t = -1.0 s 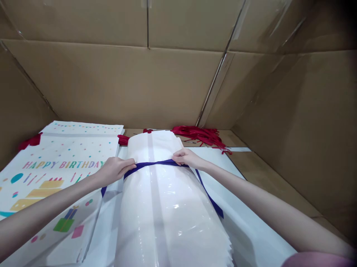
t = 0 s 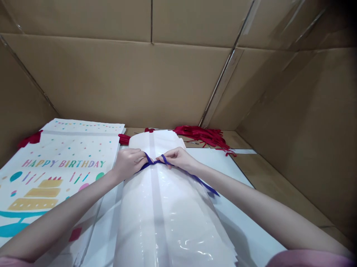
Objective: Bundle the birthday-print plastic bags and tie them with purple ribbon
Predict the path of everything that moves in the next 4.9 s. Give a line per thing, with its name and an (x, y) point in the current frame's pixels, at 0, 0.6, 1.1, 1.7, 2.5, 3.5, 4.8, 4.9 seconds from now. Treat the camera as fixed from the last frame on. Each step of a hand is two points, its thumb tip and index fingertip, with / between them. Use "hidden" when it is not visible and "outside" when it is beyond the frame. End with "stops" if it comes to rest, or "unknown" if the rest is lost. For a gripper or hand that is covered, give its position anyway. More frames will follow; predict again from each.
left hand: (147, 156)/(147, 159) (157, 163)/(143, 161) (158, 165)/(146, 165) (157, 165)/(148, 164) (153, 162)/(147, 165) (143, 162)/(139, 164) (141, 164)/(138, 167) (142, 163)/(139, 167)
right hand: (160, 160)/(160, 164) (160, 159)/(161, 164) (157, 161)/(153, 159) (155, 162)/(158, 160) (159, 159)/(159, 159) (166, 164)/(165, 160) (160, 157)/(159, 158) (161, 158)/(160, 158)

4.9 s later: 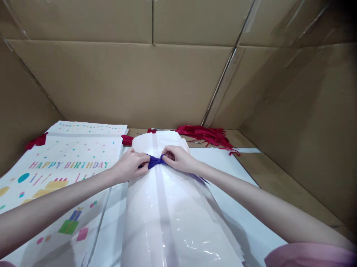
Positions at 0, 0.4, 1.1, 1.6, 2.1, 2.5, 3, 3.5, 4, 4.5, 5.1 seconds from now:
bundle of folded white plastic bags: (168, 193) (168, 193) (168, 193) (168, 193) (168, 193) (168, 193) (168, 194) (167, 194) (165, 195) (160, 195) (160, 195)
left hand: (146, 164)/(143, 168) (143, 164)/(140, 168) (146, 168)/(136, 170) (146, 167)/(138, 169) (137, 166)/(133, 170) (130, 179)/(129, 167) (134, 186)/(130, 173) (135, 187)/(131, 177) (149, 148)/(149, 134) (197, 159)/(194, 158) (191, 148)/(190, 152)
right hand: (164, 158)/(164, 158) (174, 158)/(175, 157) (177, 161)/(180, 161) (178, 160)/(180, 160) (178, 158)/(181, 160) (201, 165)/(195, 158) (204, 170)/(191, 164) (204, 174)/(194, 168) (207, 189)/(201, 177) (220, 205)/(209, 191) (219, 215)/(211, 195)

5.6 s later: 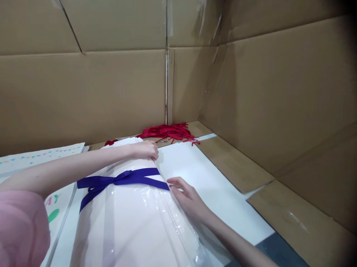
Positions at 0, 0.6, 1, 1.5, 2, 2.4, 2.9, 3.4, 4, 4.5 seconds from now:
left hand: (155, 159)/(153, 161) (157, 159)/(155, 161) (156, 159)/(154, 161) (152, 159)/(153, 162) (153, 162)/(156, 164) (153, 164)/(156, 166) (152, 157)/(154, 159) (148, 163)/(152, 164) stops
right hand: (171, 186)/(167, 183) (156, 163)/(154, 165) (157, 162)/(153, 164) (159, 166)/(155, 165) (158, 165)/(155, 164) (159, 165)/(156, 164) (158, 165)/(156, 163) (159, 162)/(154, 164) (156, 165)/(156, 168) (156, 165)/(156, 168)

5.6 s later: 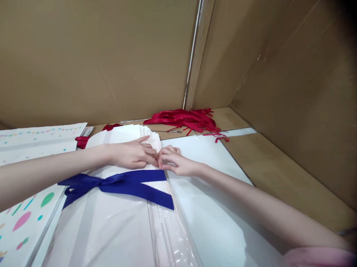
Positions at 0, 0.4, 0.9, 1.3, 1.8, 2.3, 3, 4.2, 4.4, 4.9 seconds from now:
left hand: (145, 163)/(160, 170) (146, 162)/(161, 169) (147, 162)/(161, 171) (147, 162)/(158, 169) (147, 163)/(158, 171) (151, 164)/(157, 167) (148, 176)/(151, 177) (160, 170)/(156, 174) stops
right hand: (161, 167)/(160, 169) (164, 163)/(165, 155) (161, 164)/(162, 161) (165, 164)/(159, 162) (162, 162)/(161, 168) (166, 164)/(162, 169) (171, 163)/(162, 169) (166, 162)/(161, 167) (166, 162)/(160, 169) (163, 164)/(162, 168)

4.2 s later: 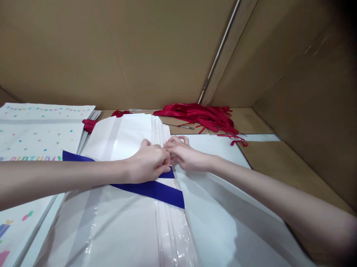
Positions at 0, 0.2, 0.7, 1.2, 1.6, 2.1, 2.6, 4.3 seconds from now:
bundle of folded white plastic bags: (120, 197) (120, 197) (120, 197) (120, 197) (120, 197) (120, 197) (120, 197) (129, 200)
purple ribbon: (116, 184) (116, 184) (116, 184) (116, 184) (116, 184) (116, 184) (116, 184) (119, 160)
left hand: (170, 167)/(164, 170) (171, 167)/(165, 169) (170, 167)/(165, 171) (170, 165)/(163, 169) (169, 165)/(164, 170) (170, 165)/(164, 170) (170, 158)/(176, 149) (74, 145)/(86, 131)
right hand: (176, 158)/(169, 163) (175, 158)/(168, 164) (172, 161)/(170, 164) (172, 161)/(169, 168) (176, 163)/(172, 168) (184, 165)/(171, 170) (180, 163)/(175, 149) (167, 149)/(175, 140)

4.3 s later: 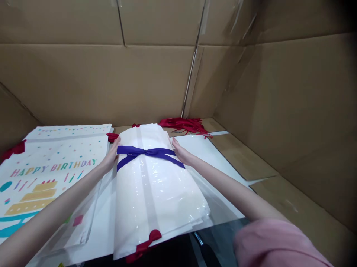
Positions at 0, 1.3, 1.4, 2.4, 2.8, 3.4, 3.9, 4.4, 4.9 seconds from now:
bundle of folded white plastic bags: (153, 178) (150, 190) (146, 192) (148, 180) (156, 179) (201, 190) (202, 189) stops
purple ribbon: (144, 152) (137, 164) (137, 164) (145, 150) (150, 151) (194, 158) (196, 157) stops
left hand: (117, 143)/(117, 138) (121, 252)/(129, 193) (97, 179)/(112, 157) (135, 125)/(136, 131) (130, 129)/(133, 135) (164, 130)/(163, 137) (161, 131)/(160, 142) (168, 135)/(166, 142) (168, 135)/(167, 142)
right hand: (172, 140)/(174, 138) (202, 217)/(206, 190) (187, 247)/(216, 221) (142, 225)/(172, 217) (181, 220)/(208, 204) (263, 256)/(298, 243) (294, 259)/(253, 228) (277, 224)/(255, 209) (281, 222)/(252, 210)

